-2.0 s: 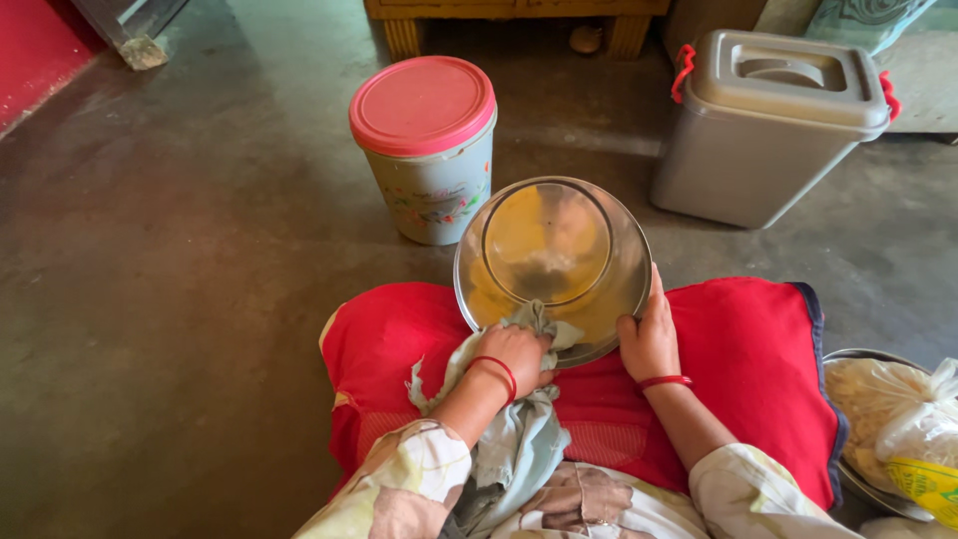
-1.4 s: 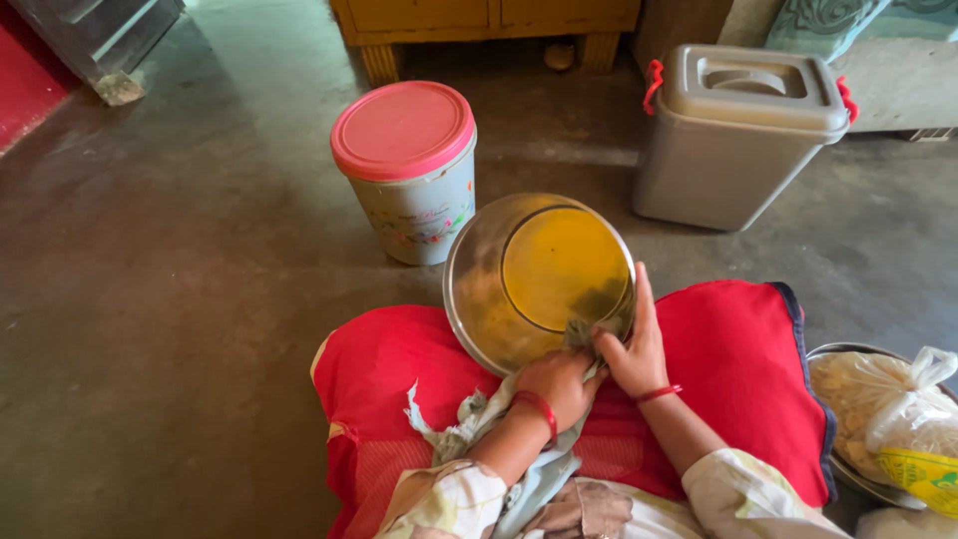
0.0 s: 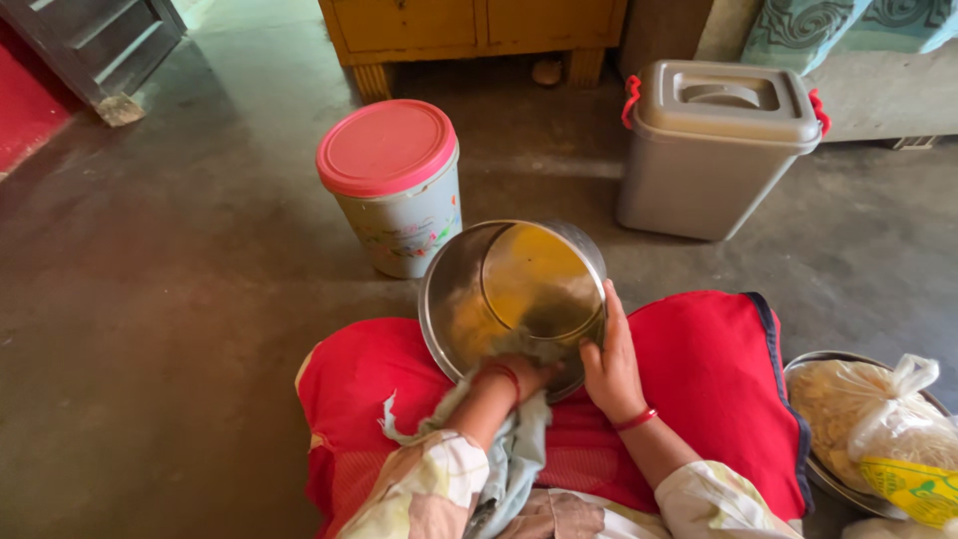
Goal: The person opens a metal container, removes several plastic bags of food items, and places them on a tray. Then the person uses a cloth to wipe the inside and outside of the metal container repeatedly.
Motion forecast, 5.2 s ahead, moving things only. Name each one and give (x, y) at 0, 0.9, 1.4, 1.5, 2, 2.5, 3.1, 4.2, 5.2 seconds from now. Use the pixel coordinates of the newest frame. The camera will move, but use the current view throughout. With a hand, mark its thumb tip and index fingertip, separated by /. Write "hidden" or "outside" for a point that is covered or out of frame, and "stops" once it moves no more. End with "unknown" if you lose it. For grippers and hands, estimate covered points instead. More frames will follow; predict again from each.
round steel container: (513, 307) (520, 303) (516, 307) (517, 305) (515, 306) (520, 285) (510, 303) (511, 306) (517, 308)
grey-green cloth: (501, 442) (473, 442) (484, 443) (471, 449) (487, 447) (485, 437) (501, 445) stops
left hand: (566, 365)/(540, 365) (567, 380)/(555, 386) (534, 377)/(511, 384) (569, 387)/(554, 374) (537, 412)/(520, 384) (579, 375)/(573, 361) (520, 358)/(517, 344) (516, 381)/(510, 388) (509, 375)/(518, 359)

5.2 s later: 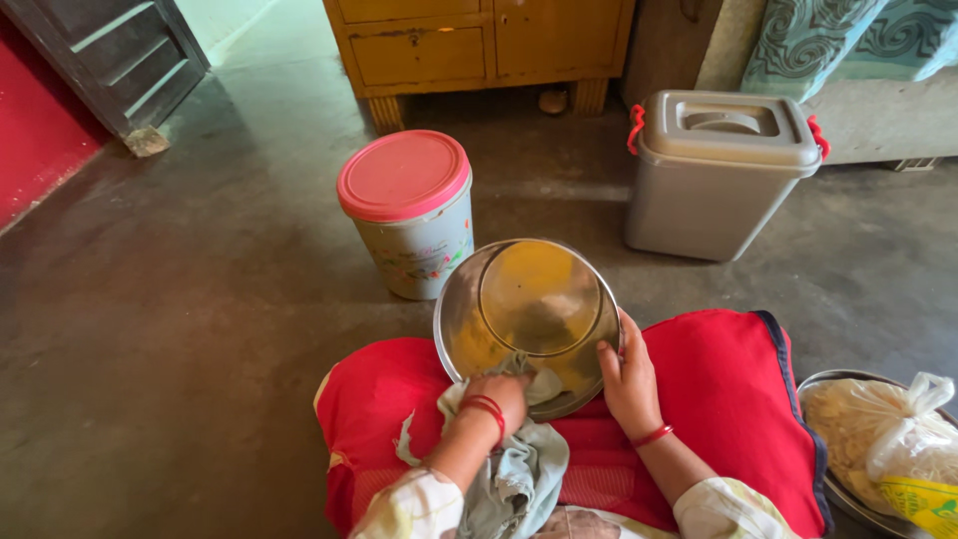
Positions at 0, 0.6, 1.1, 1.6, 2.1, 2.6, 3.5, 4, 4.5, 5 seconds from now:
round steel container: (528, 325) (529, 322) (528, 305) (527, 317) (529, 317) (531, 318) (542, 302) (535, 314) stops
grey-green cloth: (512, 464) (512, 477) (502, 458) (504, 463) (510, 461) (498, 457) (506, 455) (504, 459) (519, 456) (512, 444)
left hand: (521, 391)/(531, 376) (564, 426)/(548, 407) (597, 380)/(589, 382) (517, 390)/(502, 381) (575, 385)/(568, 403) (599, 404)/(570, 403) (583, 390)/(579, 395) (520, 386)/(493, 394) (572, 394)/(566, 397) (592, 383)/(596, 379)

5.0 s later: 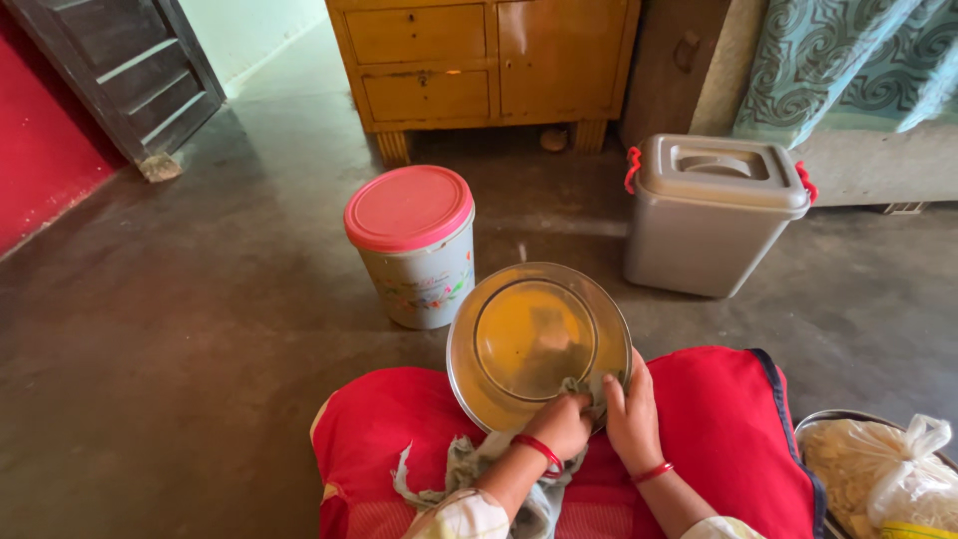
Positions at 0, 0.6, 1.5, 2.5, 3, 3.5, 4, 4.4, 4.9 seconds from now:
round steel container: (539, 346) (535, 328) (537, 359) (541, 365) (543, 366) (532, 363) (538, 367) (539, 367) (524, 367)
grey-green cloth: (509, 476) (563, 428) (496, 440) (498, 448) (496, 452) (536, 432) (498, 465) (497, 467) (526, 418)
left hand: (591, 416)/(595, 413) (627, 326)/(642, 308) (477, 289)/(480, 283) (459, 313)/(461, 308) (475, 307)/(459, 312) (585, 304)/(582, 306) (451, 335)/(447, 338) (453, 352)/(445, 353) (589, 312)/(586, 315)
right hand: (611, 377)/(626, 345) (611, 384)/(631, 343) (611, 397)/(615, 349) (617, 390)/(621, 356) (618, 391)/(623, 366) stops

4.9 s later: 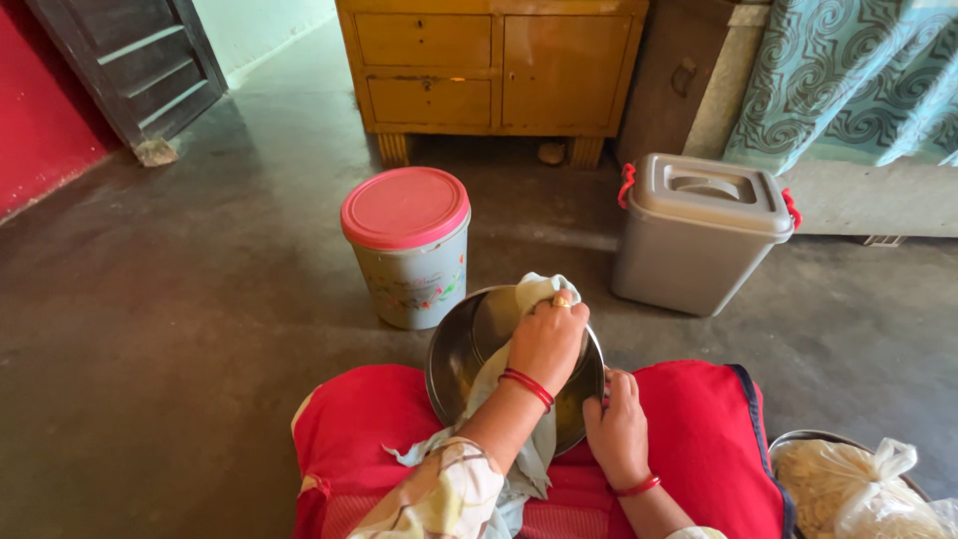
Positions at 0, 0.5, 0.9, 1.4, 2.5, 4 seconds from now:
round steel container: (510, 370) (529, 367) (517, 372) (535, 368) (521, 370) (521, 370)
grey-green cloth: (512, 419) (489, 447) (476, 467) (496, 438) (478, 474) (478, 465)
left hand: (576, 317)/(573, 319) (469, 301)/(477, 294) (433, 377)/(423, 375) (516, 293)/(524, 291) (435, 373)/(422, 377) (435, 362)/(426, 361)

